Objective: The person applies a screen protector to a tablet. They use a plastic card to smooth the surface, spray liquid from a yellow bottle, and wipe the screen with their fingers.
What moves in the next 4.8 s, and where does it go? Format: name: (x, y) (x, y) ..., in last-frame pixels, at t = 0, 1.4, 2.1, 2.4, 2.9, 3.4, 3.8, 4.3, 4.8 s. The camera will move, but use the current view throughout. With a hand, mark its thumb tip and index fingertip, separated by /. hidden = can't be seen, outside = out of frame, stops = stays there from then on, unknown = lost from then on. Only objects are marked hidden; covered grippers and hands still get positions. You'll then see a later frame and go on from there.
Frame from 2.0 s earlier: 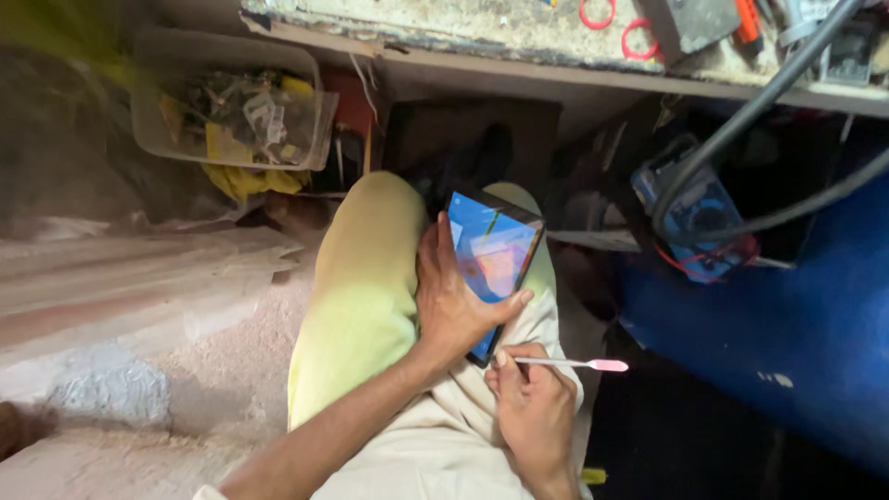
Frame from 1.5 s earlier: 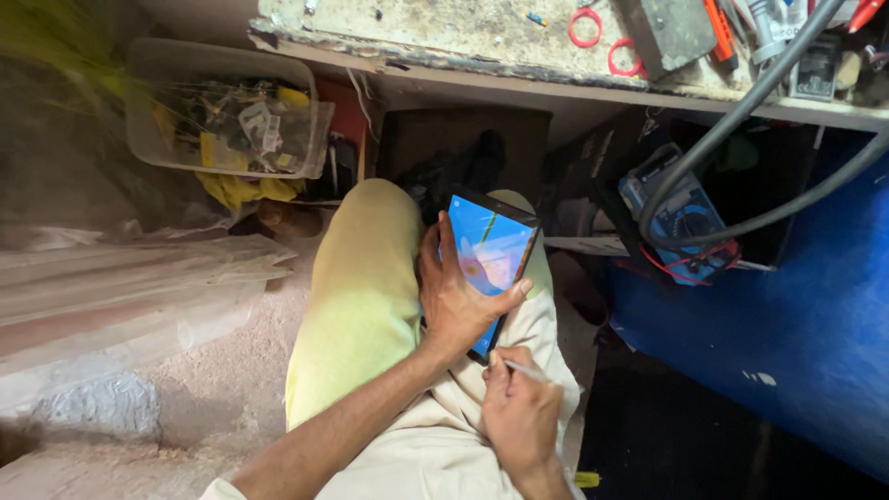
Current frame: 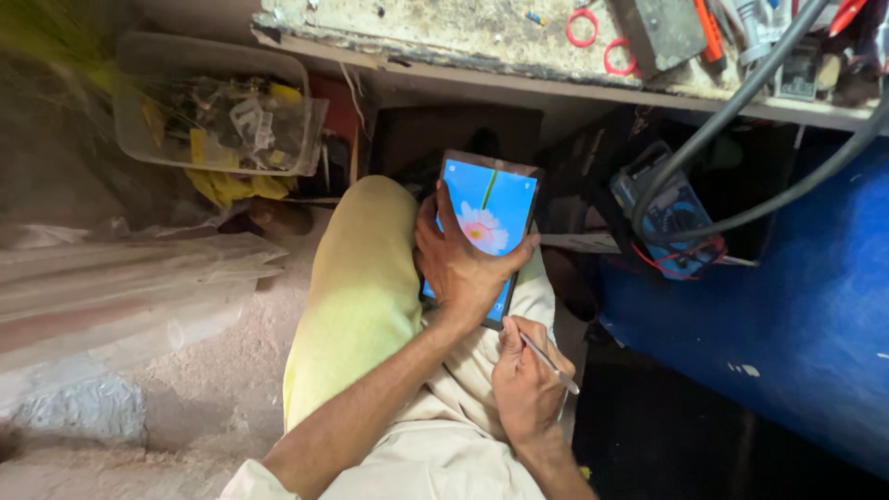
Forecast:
gray tablet with black screen: (479, 239) (433, 312) (433, 338) (470, 355) (472, 349) (475, 345) (475, 344) (472, 338) (466, 333)
thin metal pry tool: (543, 357) (641, 386) (651, 391) (590, 406) (589, 420) (586, 418) (582, 421) (570, 420) (553, 410)
left hand: (530, 240)/(438, 181) (372, 267)/(489, 259) (367, 297)/(487, 299) (501, 382)/(451, 280) (504, 392)/(440, 267) (506, 394)/(431, 266) (508, 396)/(434, 264) (499, 393)/(429, 261) (489, 395)/(429, 258)
right hand: (507, 321)/(511, 326) (590, 354)/(578, 349) (597, 355)/(584, 347) (547, 351)/(529, 326) (535, 356)/(515, 336) (533, 359)/(516, 336) (531, 365)/(517, 342) (519, 376)/(510, 357) (506, 386)/(506, 356)

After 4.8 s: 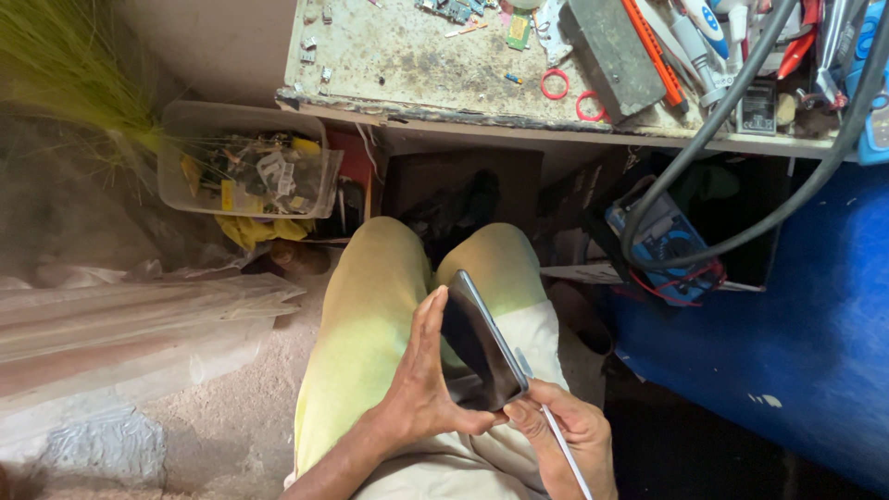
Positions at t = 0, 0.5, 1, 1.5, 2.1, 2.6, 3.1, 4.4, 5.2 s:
gray tablet with black screen: (472, 361) (472, 361) (480, 372) (467, 416) (466, 423) (463, 426) (445, 383) (470, 371) (477, 385)
thin metal pry tool: (558, 436) (557, 428) (567, 424) (599, 457) (598, 463) (583, 459) (584, 451) (608, 409) (534, 437)
left hand: (496, 422)/(436, 290) (494, 416)/(438, 289) (500, 410)/(452, 308) (465, 478)/(497, 359) (460, 486)/(492, 361) (458, 476)/(484, 376) (452, 409)/(470, 391) (412, 371)/(396, 332) (486, 356)/(445, 282)
right hand: (512, 412)/(512, 384) (515, 414)/(517, 390) (526, 427)/(524, 394) (549, 430)/(530, 398) (539, 425)/(530, 396) (532, 443)/(524, 413) (534, 429)/(529, 404) (574, 387)/(566, 367) (480, 419)/(473, 395)

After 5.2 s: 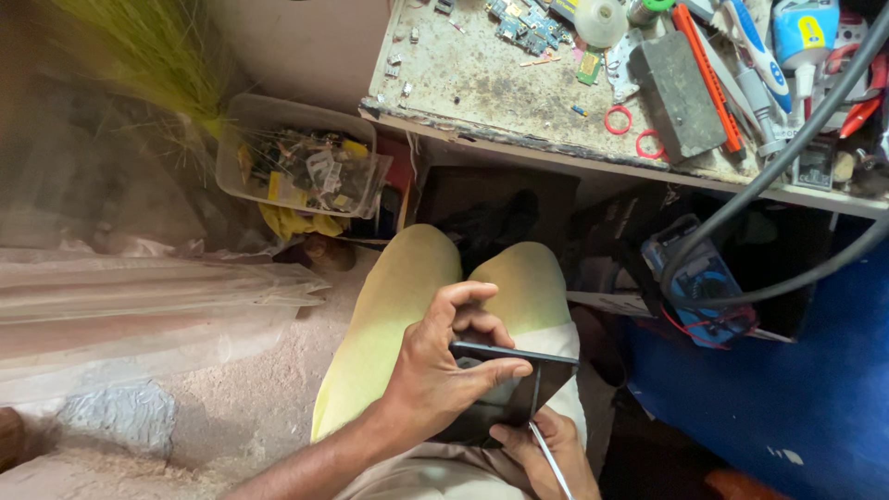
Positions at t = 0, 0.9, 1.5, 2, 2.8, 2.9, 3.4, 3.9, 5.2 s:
gray tablet with black screen: (503, 397) (444, 367) (469, 422) (468, 423) (472, 429) (472, 430) (469, 432) stops
thin metal pry tool: (550, 458) (668, 441) (657, 417) (651, 422) (640, 424) (638, 423) (619, 466) (600, 474) (648, 478)
left hand: (523, 369)/(490, 291) (475, 375)/(471, 358) (496, 434)/(493, 417) (497, 433)/(488, 418) (498, 438)/(486, 425) (498, 439)/(480, 427) (498, 447)/(479, 433) (493, 448)/(475, 434) (497, 458)/(475, 446)
right hand: (497, 433)/(492, 408) (609, 416)/(589, 397) (586, 429)/(593, 416) (570, 426)/(575, 421) (562, 431)/(563, 424) (562, 431)/(565, 426) (543, 440)/(555, 437) (531, 441)/(542, 440) (553, 461)/(570, 456)

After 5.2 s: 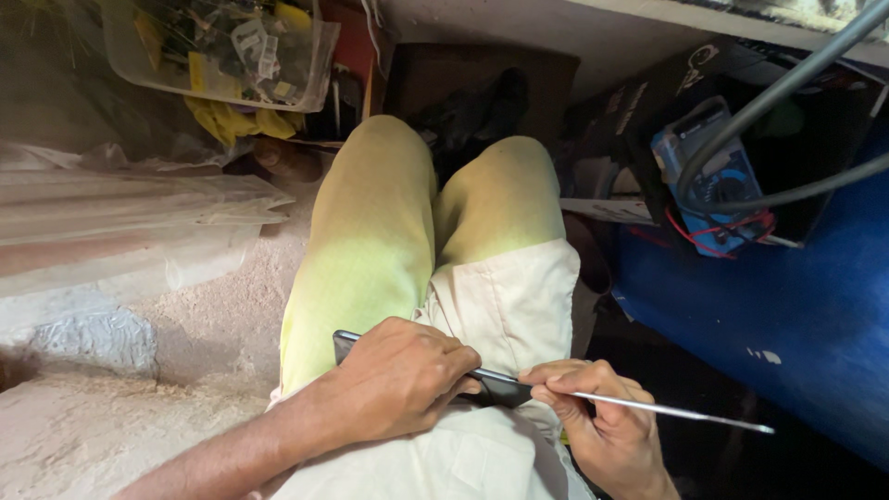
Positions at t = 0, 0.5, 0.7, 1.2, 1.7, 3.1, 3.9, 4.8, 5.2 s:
gray tablet with black screen: (438, 371) (437, 367) (435, 366) (433, 363) (425, 360) (427, 361) (421, 378) stops
thin metal pry tool: (646, 407) (631, 412) (621, 396) (612, 415) (557, 438) (581, 438) (725, 411) (702, 407) (698, 425)
left hand: (475, 393)/(451, 380) (470, 385)/(451, 375) (471, 383)/(451, 374) (471, 380)/(450, 366) (472, 376)/(447, 360) (471, 376)/(444, 364) (468, 402)/(434, 388) (471, 412)/(446, 394) (471, 415)/(444, 396)
right hand: (538, 390)/(558, 386) (520, 379)/(544, 377) (519, 373)/(537, 371) (512, 375)/(529, 371) (514, 367)/(520, 379) (505, 376)/(525, 380) (628, 385)/(647, 377) (608, 384)/(622, 378) (598, 388)/(608, 381)

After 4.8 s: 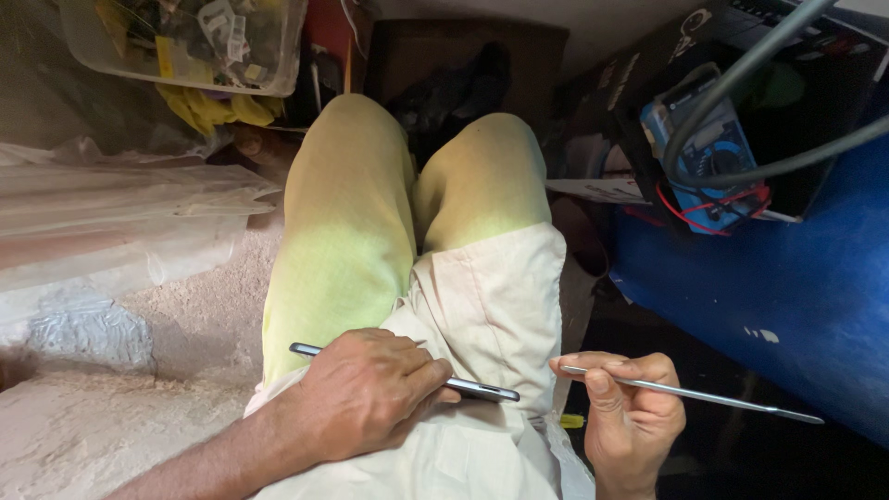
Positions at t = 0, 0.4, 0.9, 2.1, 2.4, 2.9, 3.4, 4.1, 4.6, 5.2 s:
gray tablet with black screen: (404, 374) (404, 375) (406, 377) (409, 375) (408, 377) (411, 381) (413, 363) (433, 333) (431, 333) (426, 340)
thin metal pry tool: (690, 394) (686, 413) (577, 433) (538, 428) (540, 428) (530, 428) (555, 430) (574, 397) stops
left hand: (454, 405)/(429, 387) (454, 408)/(427, 389) (457, 407)/(426, 390) (458, 403)/(428, 387) (460, 408)/(432, 391) (458, 418)/(435, 398) (449, 374)/(426, 367) (464, 296)/(482, 269) (467, 306)/(477, 279) (464, 337)/(483, 310)
right hand: (596, 373)/(609, 366) (585, 377)/(596, 370) (525, 408)/(527, 379) (487, 397)/(503, 381) (484, 403)/(505, 391) (487, 406)/(506, 394) (499, 383)/(524, 351) (516, 333)/(512, 309) (518, 334)/(513, 313) (517, 340)/(513, 323)

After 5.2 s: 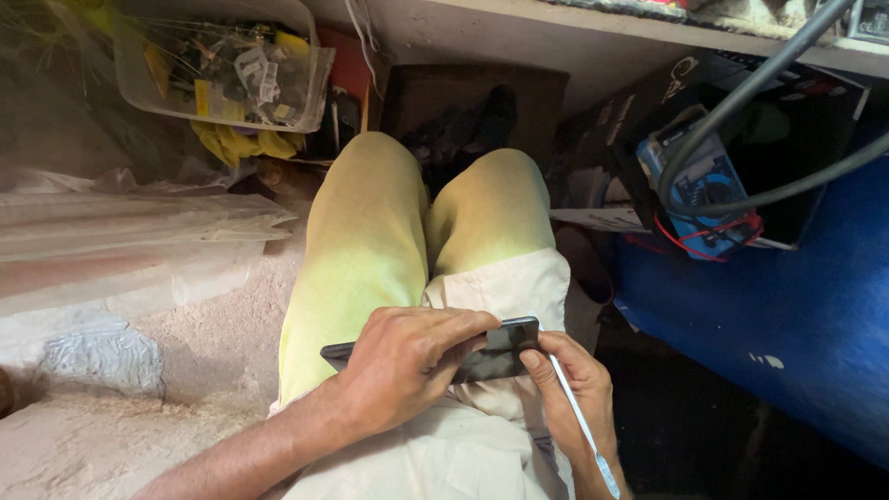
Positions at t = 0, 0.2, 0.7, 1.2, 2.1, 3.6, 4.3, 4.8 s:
gray tablet with black screen: (436, 354) (437, 356) (440, 365) (439, 380) (438, 384) (445, 357) (448, 352) (453, 328)
thin metal pry tool: (576, 410) (575, 408) (578, 405) (578, 415) (570, 422) (571, 391) (582, 385) (570, 352)
left hand: (473, 350)/(491, 324) (468, 353)/(494, 328) (465, 391)/(509, 352) (486, 402)/(495, 373) (479, 410)/(501, 378) (486, 326)/(503, 310) (464, 307)/(486, 296) (438, 393)/(471, 284)
right hand: (524, 356)/(520, 340) (522, 356)/(518, 340) (526, 366)/(528, 343) (527, 390)/(528, 370) (519, 394)/(524, 375) (521, 353)/(532, 310) (537, 338)/(539, 303) (535, 312)/(545, 280)

